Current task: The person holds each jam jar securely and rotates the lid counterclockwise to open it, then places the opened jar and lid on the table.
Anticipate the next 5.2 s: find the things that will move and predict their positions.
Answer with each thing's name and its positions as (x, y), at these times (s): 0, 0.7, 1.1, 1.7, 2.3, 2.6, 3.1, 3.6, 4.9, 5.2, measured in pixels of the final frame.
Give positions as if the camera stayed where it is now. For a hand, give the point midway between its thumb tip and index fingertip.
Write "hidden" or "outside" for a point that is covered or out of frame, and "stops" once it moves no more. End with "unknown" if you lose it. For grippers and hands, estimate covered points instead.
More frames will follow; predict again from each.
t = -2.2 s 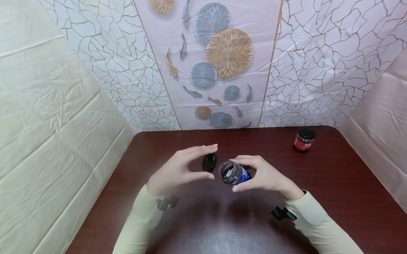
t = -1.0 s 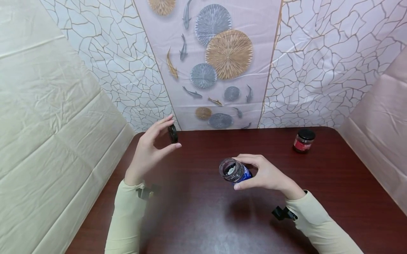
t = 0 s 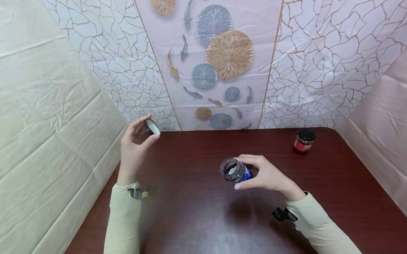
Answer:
blue-label jam jar: (236, 171) (238, 171) (238, 171) (238, 171) (238, 170) (239, 170) (241, 170) stops
black jar lid with white inside: (153, 128) (142, 131) (140, 134) (137, 138) (138, 144) (137, 148) (133, 153) (132, 158) (133, 165) (134, 166)
left hand: (158, 127) (148, 131) (145, 134) (142, 136) (143, 143) (143, 146) (140, 152) (139, 156) (139, 163) (139, 164)
right hand: (235, 174) (237, 174) (237, 173) (238, 173) (238, 173) (239, 173) (241, 173) (241, 172) stops

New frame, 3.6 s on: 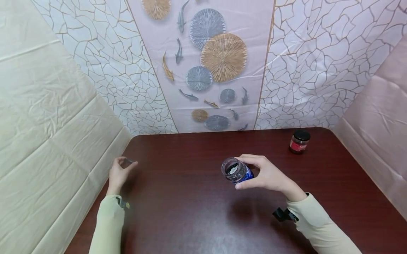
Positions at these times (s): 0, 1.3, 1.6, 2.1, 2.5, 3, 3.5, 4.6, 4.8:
blue-label jam jar: (237, 171) (240, 169) (239, 169) (240, 169) (240, 169) (241, 169) (242, 168) (241, 147) (240, 142)
black jar lid with white inside: (128, 161) (130, 168) stops
left hand: (136, 159) (136, 166) (136, 167) stops
right hand: (236, 173) (239, 172) (239, 171) (239, 171) (240, 172) (241, 171) (242, 170) (241, 149) (240, 143)

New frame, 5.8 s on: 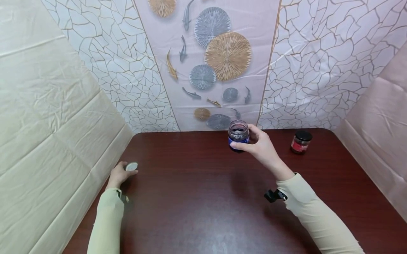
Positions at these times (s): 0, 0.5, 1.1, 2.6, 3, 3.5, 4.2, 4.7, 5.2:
blue-label jam jar: (239, 136) (236, 142) (234, 148) (231, 162) (230, 164) (228, 167) (226, 169) (226, 171) (226, 172)
right hand: (238, 136) (236, 141) (234, 147) (231, 163) (230, 164) (228, 168) (226, 170) stops

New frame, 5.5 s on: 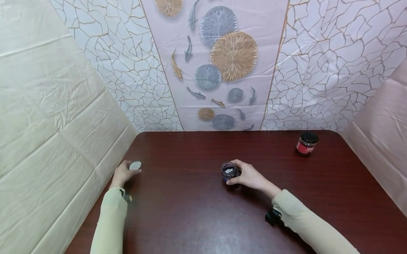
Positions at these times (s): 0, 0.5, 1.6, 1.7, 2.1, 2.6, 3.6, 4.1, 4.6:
right hand: (230, 173) (234, 173) (233, 165) (234, 161) (244, 147) (263, 134) (303, 128) (316, 135) (308, 141)

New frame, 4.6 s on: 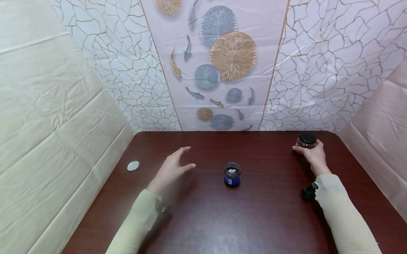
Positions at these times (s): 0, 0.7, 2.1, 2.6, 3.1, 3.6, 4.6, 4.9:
red-label jam jar with black lid: (306, 143) (305, 144) (317, 124) (313, 112) (301, 111) (286, 116) (274, 125) (269, 131)
left hand: (197, 155) (198, 157) (202, 159) (202, 159) (203, 161) (204, 161) (207, 162) (207, 162)
right hand: (306, 142) (304, 144) (309, 122) (305, 111) (293, 111) (279, 116) (269, 127) (266, 132)

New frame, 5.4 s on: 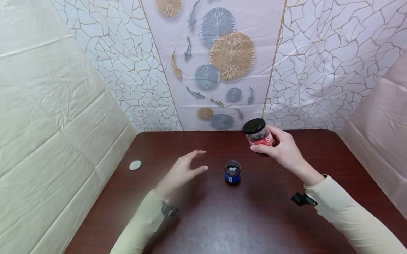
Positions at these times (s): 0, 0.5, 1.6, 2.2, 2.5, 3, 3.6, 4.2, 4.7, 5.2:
red-label jam jar with black lid: (259, 136) (251, 146) (236, 169) (234, 174) (234, 169) (232, 166) (232, 158) (232, 170) (232, 171) (234, 168)
left hand: (211, 158) (217, 150) (237, 164) (239, 169) (237, 165) (236, 162) (237, 154) (239, 166) (235, 165) (233, 162)
right hand: (257, 138) (249, 148) (236, 174) (234, 179) (233, 176) (231, 171) (232, 163) (231, 176) (232, 174) (234, 173)

